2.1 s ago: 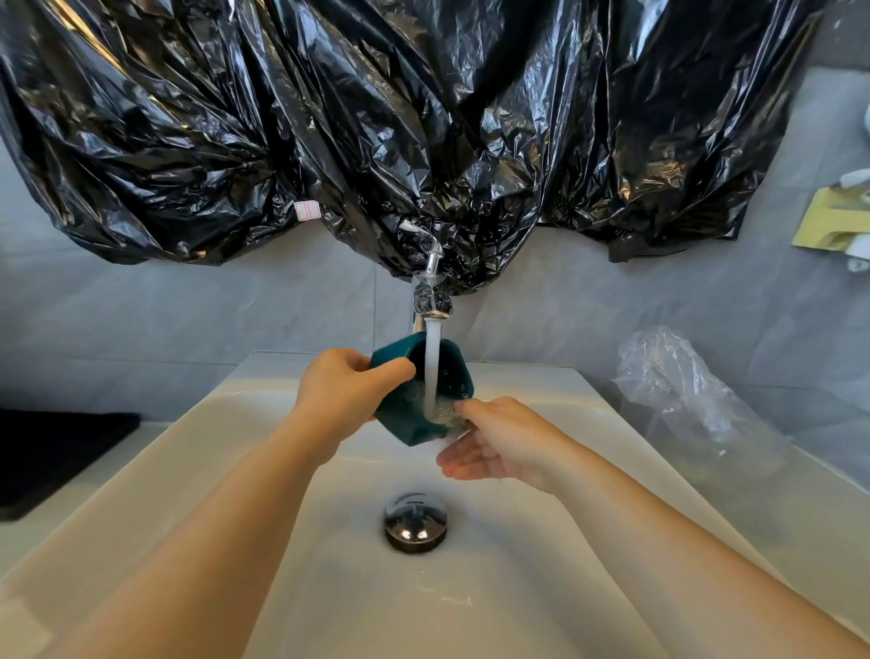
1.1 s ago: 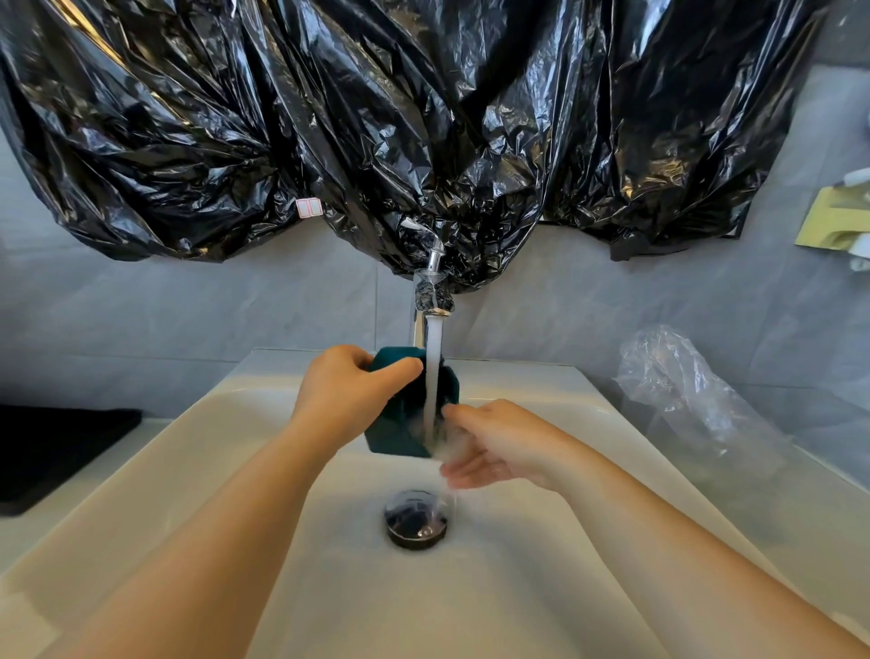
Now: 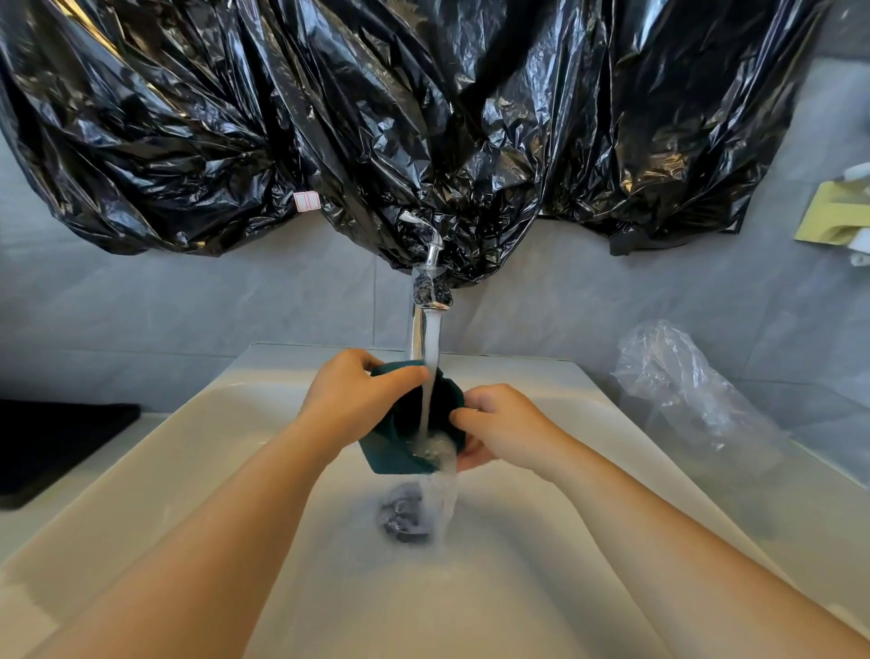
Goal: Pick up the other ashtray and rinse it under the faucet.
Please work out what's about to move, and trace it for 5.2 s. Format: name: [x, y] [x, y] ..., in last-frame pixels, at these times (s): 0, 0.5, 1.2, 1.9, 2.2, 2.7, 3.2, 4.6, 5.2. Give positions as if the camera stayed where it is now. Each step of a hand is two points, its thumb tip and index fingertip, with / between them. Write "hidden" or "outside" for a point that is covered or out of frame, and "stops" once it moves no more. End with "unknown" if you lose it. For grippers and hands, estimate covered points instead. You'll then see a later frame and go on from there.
dark teal faceted ashtray: [412, 420] [422, 394] [414, 411] [431, 412] [448, 419] [455, 430] [426, 398] [419, 402] [427, 397]
left hand: [426, 363]/[398, 378] [432, 375]/[405, 390] [416, 352]/[397, 369] [409, 378]/[407, 389] [436, 362]/[429, 378] [455, 402]/[456, 410] [418, 360]/[425, 373] [411, 367]/[421, 378] [414, 366]/[429, 375]
right hand: [456, 415]/[449, 429] [442, 420]/[432, 432] [442, 425]/[433, 453] [458, 382]/[448, 411] [466, 380]/[465, 414] [486, 355]/[484, 396] [458, 353]/[428, 396] [447, 352]/[424, 398] [456, 347]/[433, 394]

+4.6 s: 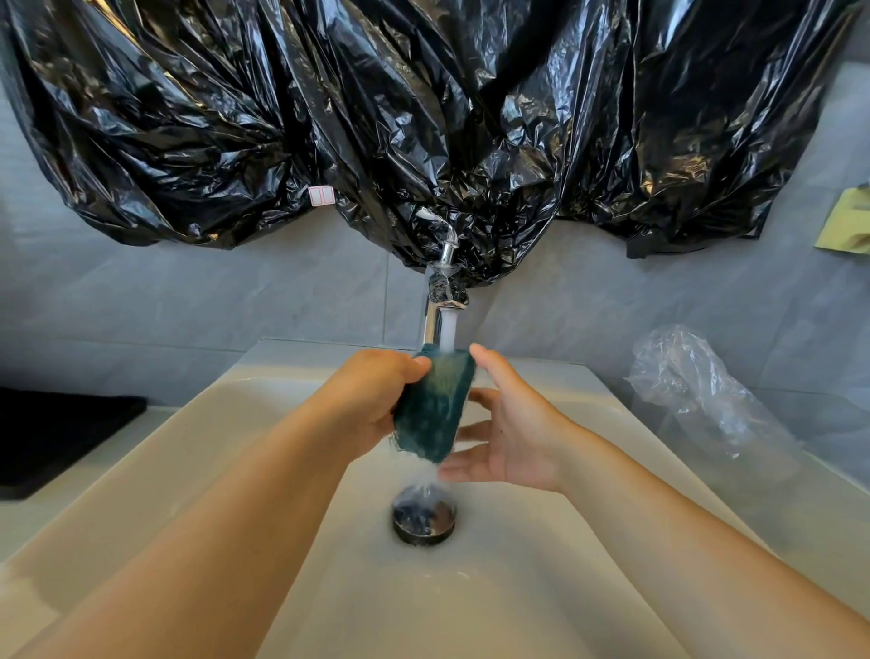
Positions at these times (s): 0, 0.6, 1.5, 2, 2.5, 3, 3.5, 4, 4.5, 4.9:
dark teal faceted ashtray: [432, 402] [440, 397] [434, 410] [430, 413] [422, 404] [423, 413] [423, 407] [412, 404] [410, 386] [430, 375]
left hand: [425, 366]/[435, 377] [428, 366]/[442, 375] [424, 368]/[437, 380] [424, 362]/[444, 379] [413, 356]/[431, 370] [414, 351]/[421, 378] [407, 362]/[424, 375] [403, 345]/[401, 372] [378, 353]/[402, 364] [403, 344]/[422, 362]
right hand: [462, 352]/[436, 398] [471, 347]/[445, 394] [442, 381]/[433, 385] [442, 378]/[430, 390] [445, 363]/[428, 394] [458, 360]/[436, 396] [453, 366]/[444, 386] [446, 366]/[431, 415] [459, 357]/[434, 374] [468, 353]/[449, 365]

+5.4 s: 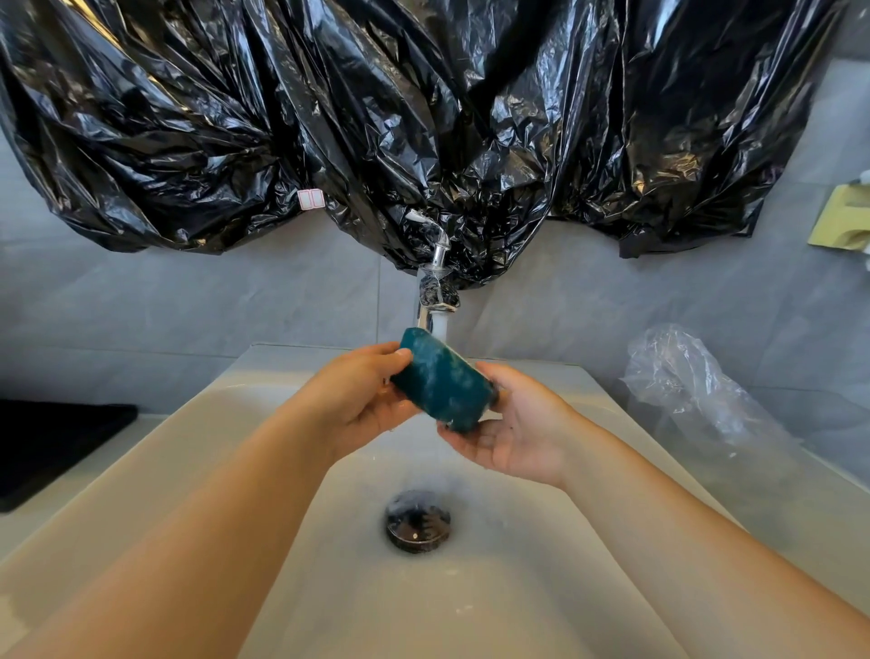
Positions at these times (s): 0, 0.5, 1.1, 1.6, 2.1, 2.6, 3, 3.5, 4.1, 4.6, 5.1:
dark teal faceted ashtray: [442, 379] [435, 401] [416, 396] [430, 403] [421, 388] [420, 385] [425, 403] [432, 419] [421, 431] [418, 431] [468, 433]
left hand: [410, 357]/[430, 351] [413, 355]/[427, 374] [367, 336]/[397, 370] [394, 361]/[412, 386] [407, 347]/[408, 374] [401, 353]/[398, 362] [406, 376]/[416, 379] [412, 366]/[415, 385] [406, 375]/[401, 388] [429, 382]/[414, 360] [496, 420]/[488, 360]
right hand: [463, 369]/[446, 389] [454, 380]/[445, 381] [450, 360]/[429, 368] [438, 372]/[442, 351] [429, 425]/[417, 345] [452, 357]/[436, 373] [463, 377]/[447, 377] [491, 301]/[485, 275] [408, 242]/[408, 261] [509, 358]/[500, 336] [633, 434]/[611, 396]

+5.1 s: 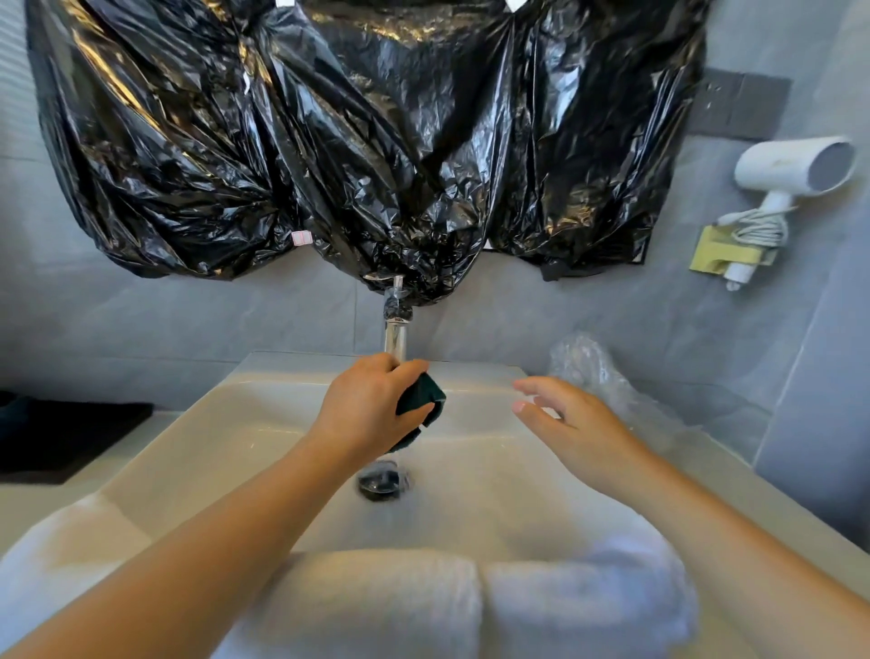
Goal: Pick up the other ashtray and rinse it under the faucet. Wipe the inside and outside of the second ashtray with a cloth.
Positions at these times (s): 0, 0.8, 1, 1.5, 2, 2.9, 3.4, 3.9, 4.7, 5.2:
dark teal faceted ashtray: [413, 406] [488, 508] [544, 598] outside [535, 515] [395, 453] [397, 454] [398, 437] [401, 426] [405, 440]
gray cloth: hidden outside outside outside [764, 540] [509, 511] [514, 514] [469, 480] [440, 481] [421, 503]
left hand: [432, 397]/[428, 357] [462, 429]/[450, 435] [519, 505]/[505, 505] [599, 559]/[571, 548] [520, 431]/[518, 441] [387, 393]/[381, 400] [386, 396]/[379, 399] [387, 398]/[373, 384] [389, 395]/[372, 382] [401, 403]/[380, 388]
right hand: [515, 401]/[509, 379] [713, 562]/[695, 522] outside/[786, 647] outside [780, 431]/[764, 455] [496, 525]/[484, 514] [487, 471]/[496, 481] [457, 410]/[466, 411] [411, 470]/[398, 427] [395, 498]/[379, 463]

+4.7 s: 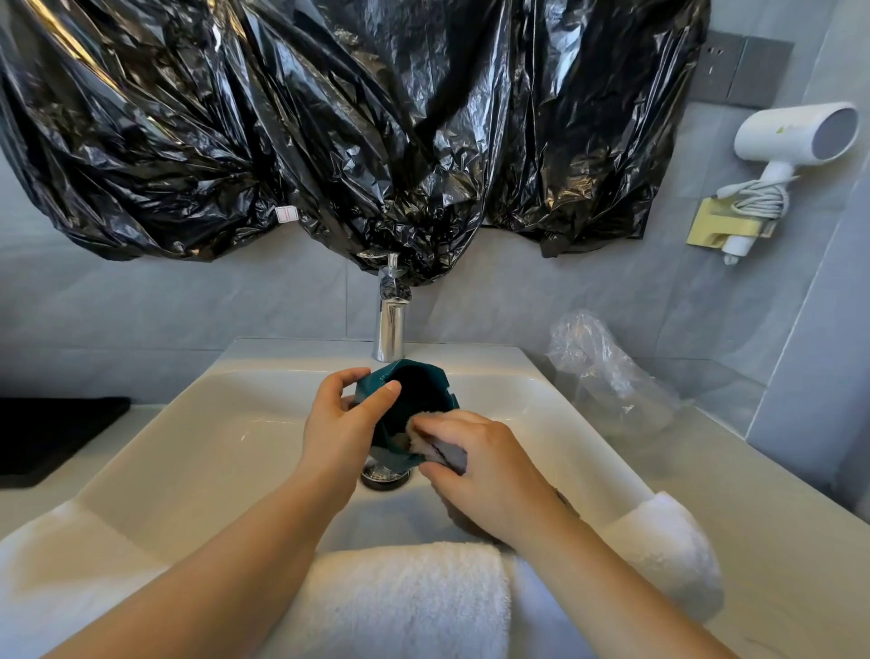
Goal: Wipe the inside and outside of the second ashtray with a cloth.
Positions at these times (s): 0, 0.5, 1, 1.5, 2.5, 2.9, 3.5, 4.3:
gray cloth: [451, 469] [433, 492] [435, 506] [437, 503] [438, 501] [434, 506] [434, 504] [431, 493]
left hand: [392, 380]/[372, 366] [405, 389]/[381, 373] [401, 394]/[372, 379] [395, 392]/[366, 378] [414, 398]/[394, 403] [389, 384]/[375, 387] [389, 381]/[377, 383] [390, 380]/[377, 369]
right hand: [419, 458]/[403, 413] [404, 488]/[385, 452] [407, 472]/[391, 452] [417, 463]/[404, 447] [407, 453]/[434, 475] [409, 467]/[411, 465] [412, 468]/[409, 465] [402, 460]/[403, 446]

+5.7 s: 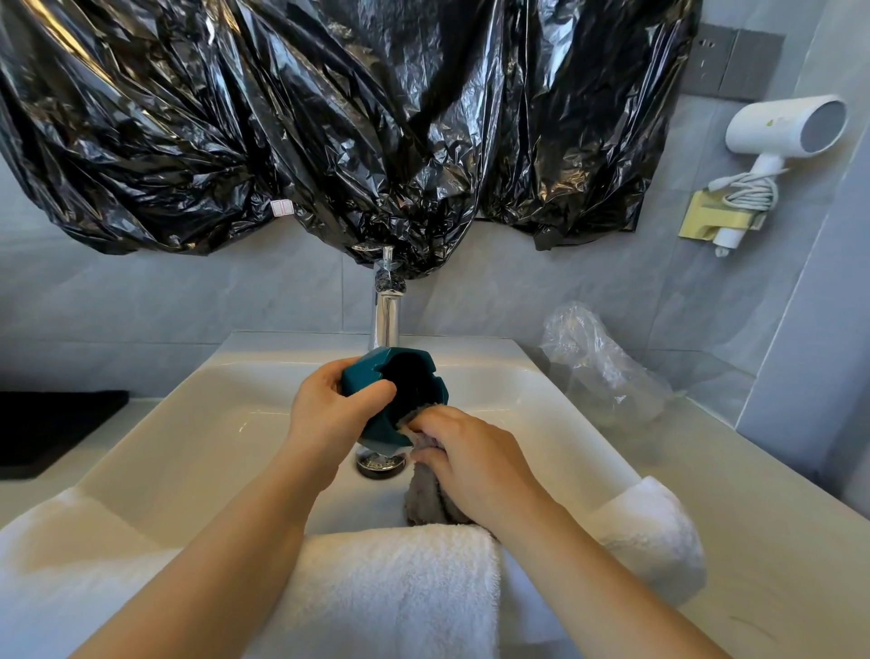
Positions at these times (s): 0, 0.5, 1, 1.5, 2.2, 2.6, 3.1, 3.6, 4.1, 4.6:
left hand: [388, 383]/[374, 363] [388, 382]/[374, 364] [405, 379]/[389, 376] [376, 379]/[366, 373] [391, 382]/[373, 376] [406, 380]/[404, 387] [396, 385]/[382, 371] [399, 385]/[385, 375] [421, 388]/[391, 388] [388, 385]/[371, 378]
right hand: [411, 441]/[402, 430] [404, 448]/[399, 451] [415, 426]/[431, 442] [404, 449]/[395, 417] [405, 458]/[402, 443] [411, 431]/[432, 444] [415, 442]/[410, 429] [403, 459]/[425, 473] [408, 441]/[429, 452] [418, 449]/[407, 421]

